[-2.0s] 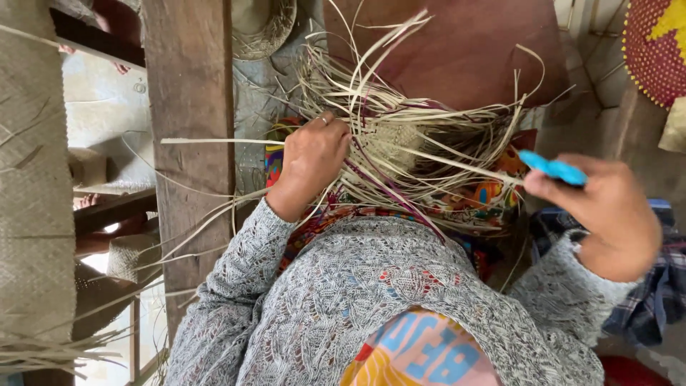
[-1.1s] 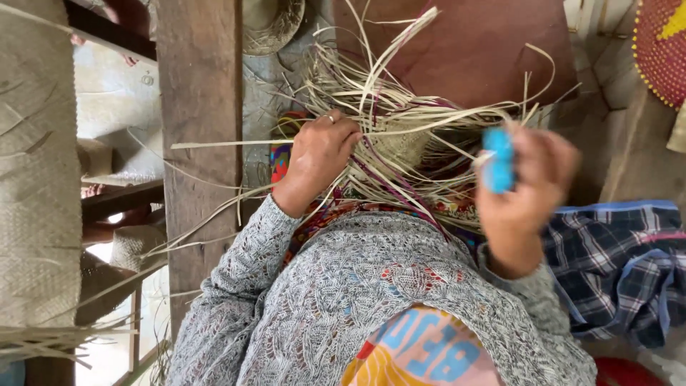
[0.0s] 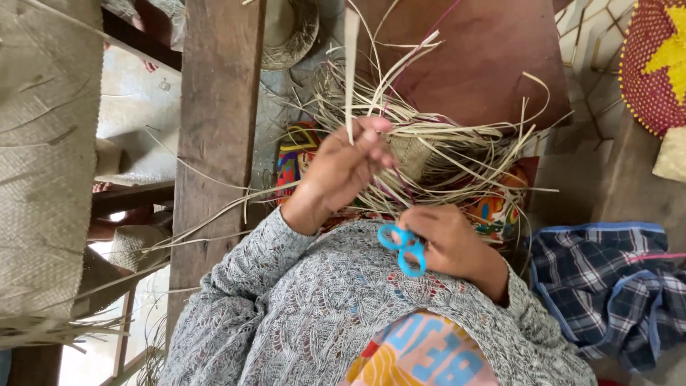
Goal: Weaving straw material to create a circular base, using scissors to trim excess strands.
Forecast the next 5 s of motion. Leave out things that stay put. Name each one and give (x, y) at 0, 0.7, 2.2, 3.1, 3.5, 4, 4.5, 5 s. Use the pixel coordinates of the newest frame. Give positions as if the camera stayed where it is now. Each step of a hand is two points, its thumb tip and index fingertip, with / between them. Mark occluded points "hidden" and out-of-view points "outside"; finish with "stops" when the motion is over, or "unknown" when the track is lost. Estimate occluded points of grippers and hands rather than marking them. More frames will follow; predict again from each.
blue-handled scissors: (405, 244) (437, 284) (456, 232) (443, 322) (462, 320) (453, 314) (537, 289) (553, 299)
left hand: (372, 135)/(390, 123) (301, 95)/(297, 62) (425, 177)/(431, 174) (404, 236)/(445, 197) (426, 241)/(428, 254) (414, 249)/(428, 260) (395, 253)/(423, 262) (285, 171)/(297, 186)
right hand: (397, 250)/(399, 232) (436, 279)/(422, 273) (438, 234)/(442, 202) (427, 298)/(411, 260) (435, 300)/(424, 257) (425, 308)/(420, 262) (475, 246)/(494, 232) (488, 271)/(498, 256)

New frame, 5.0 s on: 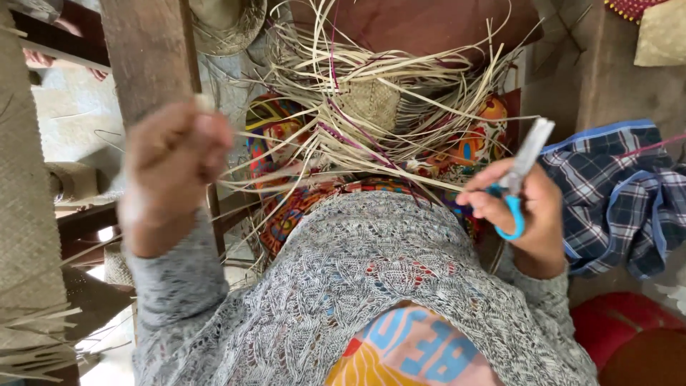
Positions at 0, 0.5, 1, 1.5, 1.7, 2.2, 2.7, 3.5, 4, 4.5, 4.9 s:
blue-handled scissors: (512, 184) (456, 201) (493, 198) (627, 162) (617, 159) stops
woven straw base with loose strands: (368, 107) (368, 107) (368, 107) (368, 107) (368, 107) (368, 107) (357, 104) (353, 102) (347, 99) (339, 107) (340, 112)
left hand: (214, 126)/(233, 141) (63, 63)/(54, 49) (232, 184)/(210, 144) (394, 159)/(415, 140) (412, 186)/(436, 169) (180, 88)/(206, 91) (46, 26)/outside (206, 15)/(178, 4) (342, 102)/(344, 102) (316, 102)/(312, 103) (324, 101)/(325, 101)
right hand: (467, 197)/(475, 180) (447, 212)/(452, 199) (466, 200)/(481, 168) (609, 179)/(641, 155) (549, 167)/(559, 147) (344, 161)/(332, 155) (362, 146)/(353, 143) (384, 144)/(362, 150) (350, 93)/(353, 100) (344, 97)/(341, 96) (338, 96)/(342, 89)

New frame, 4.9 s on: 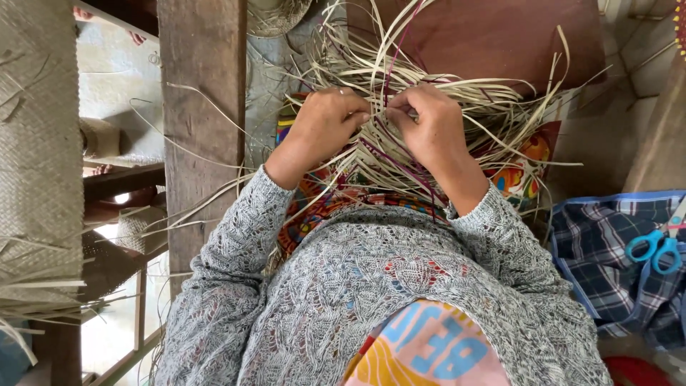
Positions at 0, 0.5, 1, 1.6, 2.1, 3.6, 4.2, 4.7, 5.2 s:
woven straw base with loose strands: (383, 129) (381, 129) (384, 131) (394, 131) (389, 137) (400, 142) (396, 142) (401, 144) (402, 144)
left hand: (369, 115)/(369, 115) (364, 109)/(369, 110) (370, 115)/(374, 106) (372, 126)/(370, 122) (374, 127)/(380, 123) (385, 135)/(382, 137) (384, 128)/(385, 122) (381, 130)/(382, 126) (389, 132)/(385, 131)
right hand: (384, 112)/(389, 106) (383, 110)/(386, 108) (383, 109)/(385, 106) (416, 110)/(416, 108) (377, 127)/(378, 121) (400, 121)/(397, 116) (391, 132)/(394, 131) (404, 131)/(412, 138) (408, 129)/(411, 122)

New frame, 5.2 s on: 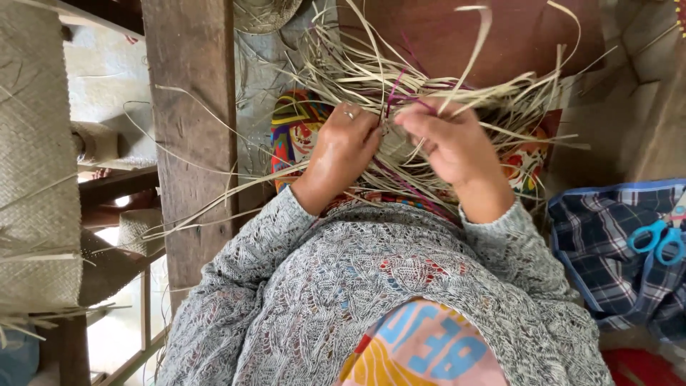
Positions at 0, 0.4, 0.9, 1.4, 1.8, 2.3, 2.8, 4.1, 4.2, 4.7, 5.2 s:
woven straw base with loose strands: (394, 139) (388, 137) (386, 136) (390, 141) (400, 142) (393, 140) (386, 140) (397, 138) (393, 136) (383, 136) (381, 129)
left hand: (381, 127)/(378, 126) (379, 119)/(375, 117) (380, 122)/(378, 117) (379, 125)/(375, 121) (384, 130)/(378, 126) (375, 115)/(365, 128) (374, 121)/(365, 127) (387, 131)/(377, 130) (386, 126)/(376, 123) (378, 120)/(368, 114) (373, 107)/(368, 93)
right hand: (400, 124)/(402, 117) (380, 121)/(386, 112) (384, 145)/(393, 140) (388, 138)/(399, 151) (396, 121)/(400, 117) (402, 116)/(405, 112) (382, 152)/(384, 150) (359, 65)/(347, 47) (368, 84)/(360, 73) (379, 114)/(374, 111) (382, 102)/(378, 100)

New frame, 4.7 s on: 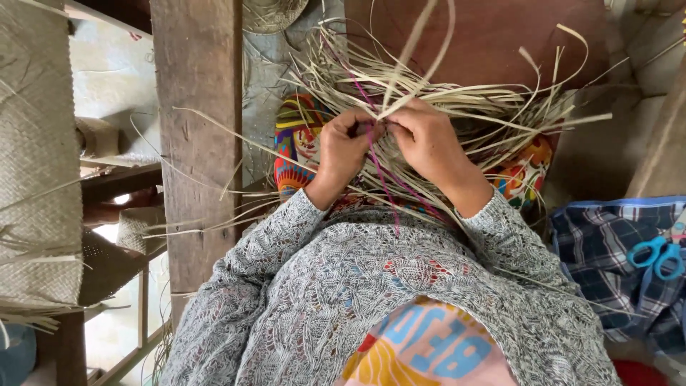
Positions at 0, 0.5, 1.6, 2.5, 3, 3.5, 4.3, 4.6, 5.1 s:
woven straw base with loose strands: (390, 144) (389, 137) (416, 135) (402, 146) (397, 144) (392, 143) (389, 140) (400, 142) (394, 148)
left hand: (385, 127)/(376, 121) (381, 115)/(377, 100) (383, 123)/(370, 87) (385, 176)/(392, 175) (388, 137)/(373, 118) (378, 126)/(375, 120) (393, 180)/(403, 173) (390, 130)/(378, 122) (378, 135)/(375, 131)
right hand: (387, 121)/(382, 118) (390, 110)/(387, 108) (313, 204)/(317, 209) (425, 155)/(403, 158) (421, 143)/(406, 141) (379, 129)/(388, 130) (408, 136)/(391, 127) (411, 120)/(400, 114) (392, 128)/(382, 100)

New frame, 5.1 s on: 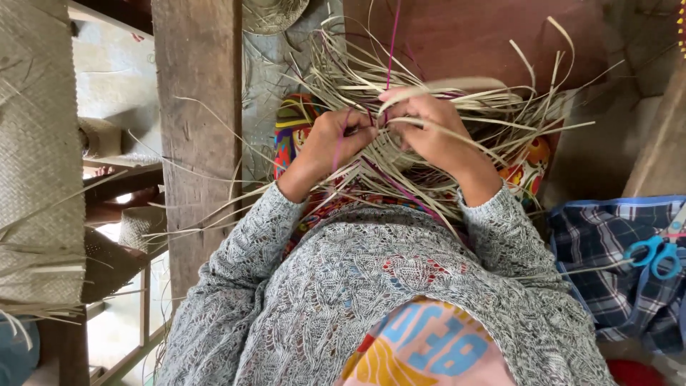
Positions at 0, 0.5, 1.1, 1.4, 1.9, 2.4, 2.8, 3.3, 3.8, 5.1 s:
left hand: (377, 134)/(374, 130) (367, 142)/(370, 141) (373, 140)/(370, 144) (373, 148)/(375, 149) (376, 148)/(383, 148) (376, 140)/(383, 141) (378, 140)/(383, 141) (381, 146)/(380, 147) (384, 153)/(382, 150) (374, 133)/(375, 130)
right hand: (390, 128)/(381, 99) (384, 127)/(371, 99) (386, 143)/(381, 133) (375, 132)/(369, 127) (386, 149)/(388, 153) (394, 160)/(396, 161) (389, 154)/(392, 146) (388, 158)/(390, 160) (397, 145)/(390, 148) (399, 151)/(395, 148)

